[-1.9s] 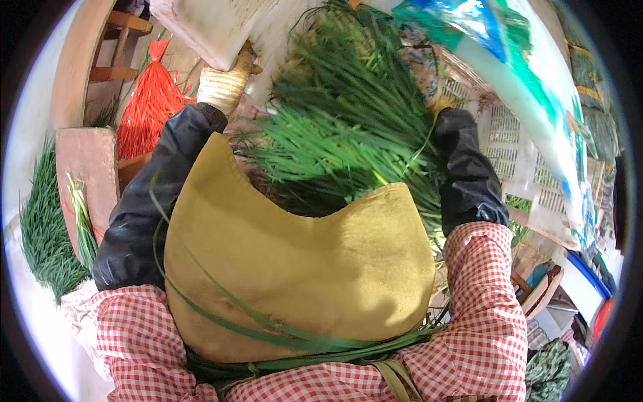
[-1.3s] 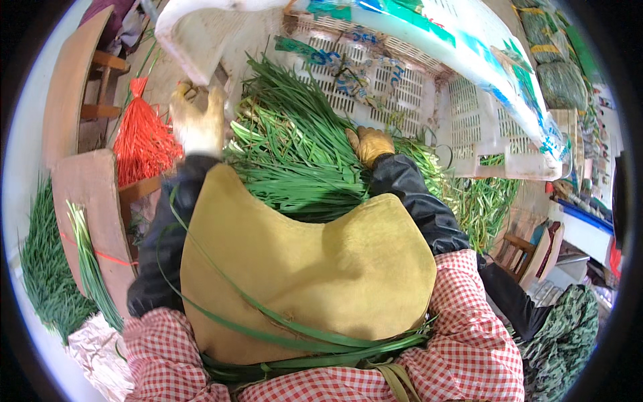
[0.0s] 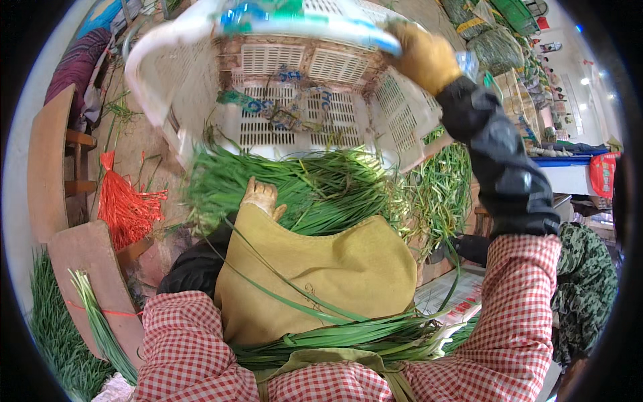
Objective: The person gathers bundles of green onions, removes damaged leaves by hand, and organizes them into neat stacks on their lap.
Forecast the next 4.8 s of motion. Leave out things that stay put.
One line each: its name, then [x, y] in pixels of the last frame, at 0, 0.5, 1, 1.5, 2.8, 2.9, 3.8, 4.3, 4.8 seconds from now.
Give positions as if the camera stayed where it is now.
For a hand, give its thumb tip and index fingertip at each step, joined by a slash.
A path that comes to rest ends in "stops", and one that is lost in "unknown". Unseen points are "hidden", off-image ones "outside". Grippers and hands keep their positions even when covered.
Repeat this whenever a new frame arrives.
white plastic crate with green and blue tape: [301, 85] [305, 68] [305, 60] [317, 81] [406, 62] [406, 62] [407, 51] [439, 82] [424, 147]
large loose pile of green onions: [291, 191] [282, 194] [292, 195] [292, 195] [293, 189] [294, 181] [364, 228] stops
left hand: [283, 206]/[269, 185] [280, 212]/[268, 189] [280, 206]/[267, 186] [275, 206]/[263, 184] [268, 201]/[260, 176] [264, 197]/[257, 171] [215, 144]/[207, 125] [114, 213]/[111, 191] outside
right hand: [387, 49]/[386, 31] [313, 18]/outside [315, 151]/[292, 142] [435, 128]/[435, 111] [305, 175]/[308, 166] [326, 185]/[326, 172] [401, 141]/[415, 137] [478, 95]/[488, 85] [383, 332]/[381, 331]

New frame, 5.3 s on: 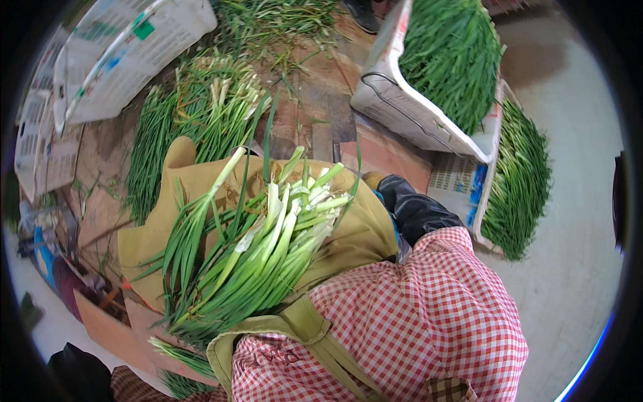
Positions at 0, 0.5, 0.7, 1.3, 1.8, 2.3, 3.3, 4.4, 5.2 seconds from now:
white plastic crate with green and blue tape: [131, 55] [131, 55] [131, 55] [131, 55] [131, 55] [131, 55] [93, 52] [113, 20] [113, 20]
large loose pile of green onions: [191, 121] [191, 121] [191, 121] [191, 121] [191, 121] [191, 121] [191, 121] [191, 121] [166, 150]
left hand: [77, 229]/[62, 196] [113, 317]/[85, 292] unknown
right hand: [359, 188]/[360, 188] [322, 163]/[326, 159] [310, 146]/[314, 141] unknown

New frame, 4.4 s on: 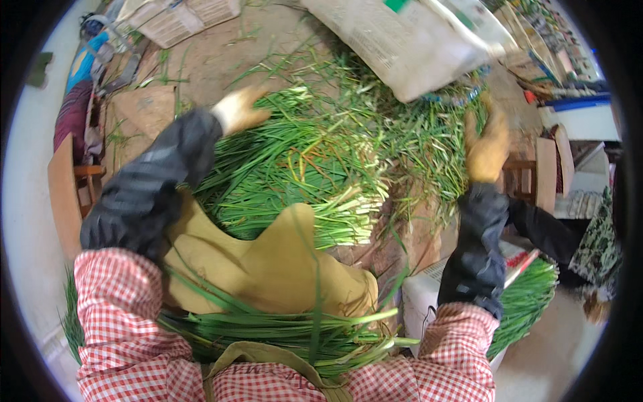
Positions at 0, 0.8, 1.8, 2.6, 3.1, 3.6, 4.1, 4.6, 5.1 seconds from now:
large loose pile of green onions: [291, 171] [262, 161] [233, 172] stops
small bunch of green onions: hidden hidden [243, 318] [269, 299] [227, 272] [236, 289] [240, 306] [229, 311] [216, 336]
left hand: [260, 114]/[262, 85] [231, 190]/[254, 174] [195, 322]/[182, 296] [250, 313]/[249, 291] [203, 298]/[195, 285] [217, 314]/[213, 299] [228, 314]/[221, 303] [208, 323]/[198, 314] [224, 360]/[226, 338]
right hand: [462, 115]/[476, 108] [307, 191]/[307, 191] [438, 293]/[426, 267] [318, 307]/[324, 284] [450, 246]/[459, 248] [305, 294]/[318, 279] [275, 318]/[288, 288] [454, 259]/[485, 241] [335, 398]/[325, 373]

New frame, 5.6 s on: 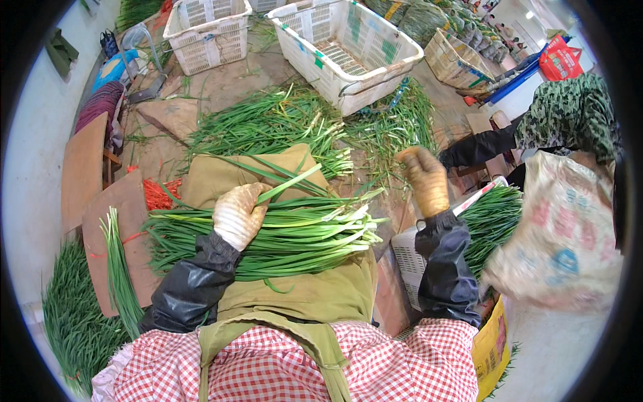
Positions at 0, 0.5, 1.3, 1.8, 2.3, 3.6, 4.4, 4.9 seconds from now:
small bunch of green onions: [276, 191] [277, 192] [209, 72] [329, 103] [310, 94] [285, 140] [277, 142] [291, 159]
left hand: [263, 201]/[266, 190] [263, 207]/[267, 191] [230, 83]/[248, 83] [330, 115]/[326, 113] [322, 100]/[321, 93] [292, 148]/[284, 153] [272, 155]/[270, 157] [284, 165]/[285, 172]
right hand: [401, 160]/[396, 165] [370, 176]/[368, 187] [447, 89]/[424, 98] [356, 103]/[346, 100] [422, 117]/[433, 99] [366, 145]/[354, 135] [421, 134]/[414, 138] [324, 167]/[310, 149]

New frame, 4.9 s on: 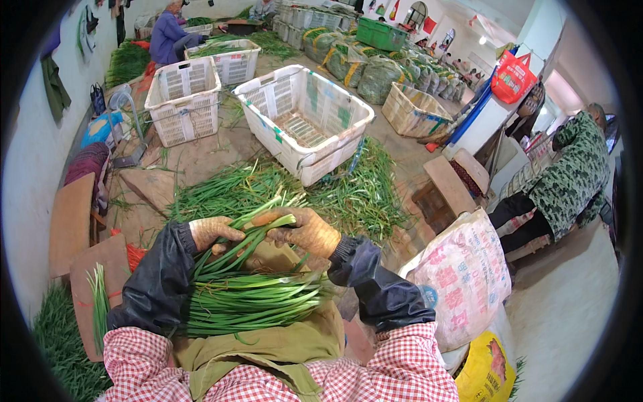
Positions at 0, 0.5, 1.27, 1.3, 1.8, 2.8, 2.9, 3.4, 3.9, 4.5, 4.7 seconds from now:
small bunch of green onions: [246, 231] [249, 212] [261, 197] [260, 195] [229, 206] [197, 208] [209, 205] [223, 203] [155, 171] [226, 225] [248, 234]
left hand: [242, 237]/[244, 242] [253, 230]/[250, 223] [258, 211]/[254, 202] [260, 211]/[254, 200] [236, 195]/[245, 195] [202, 229]/[200, 215] [209, 227]/[208, 216] [233, 232]/[239, 211] [163, 189]/[166, 169] [226, 251]/[226, 239] [250, 255]/[248, 245]
right hand: [273, 237]/[259, 223] [266, 214]/[269, 216] [277, 195]/[281, 208] [277, 192]/[281, 203] [291, 201]/[294, 203] [355, 199]/[350, 204] [399, 203]/[397, 199] [316, 241]/[312, 231] [314, 268]/[313, 260] [345, 283]/[343, 269] [331, 292]/[333, 282]

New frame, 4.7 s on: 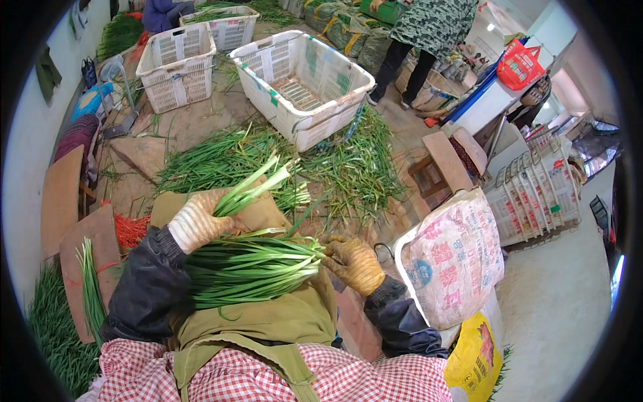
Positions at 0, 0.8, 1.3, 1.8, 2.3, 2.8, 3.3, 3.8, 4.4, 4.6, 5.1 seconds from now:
small bunch of green onions: [239, 196] [276, 247] [227, 186] [239, 191] [237, 182] [236, 184] [217, 194] [224, 174] [190, 153] [248, 181] [244, 172]
left hand: [241, 219]/[239, 207] [269, 259]/[265, 239] [239, 208]/[236, 199] [247, 218]/[246, 202] [244, 210]/[239, 187] [243, 203]/[231, 180] [222, 196]/[239, 185] [237, 192]/[239, 182] [205, 155]/[206, 156] [258, 200]/[259, 193] [233, 207]/[239, 177]
right hand: [325, 261]/[327, 251] [315, 252]/[318, 236] [306, 231]/[304, 230] [262, 188]/[260, 183] [275, 178]/[263, 160] [252, 177]/[252, 187] [249, 174]/[248, 179] [245, 177]/[244, 181] [369, 135]/[391, 122] [272, 140]/[279, 125] [289, 111]/[290, 118]

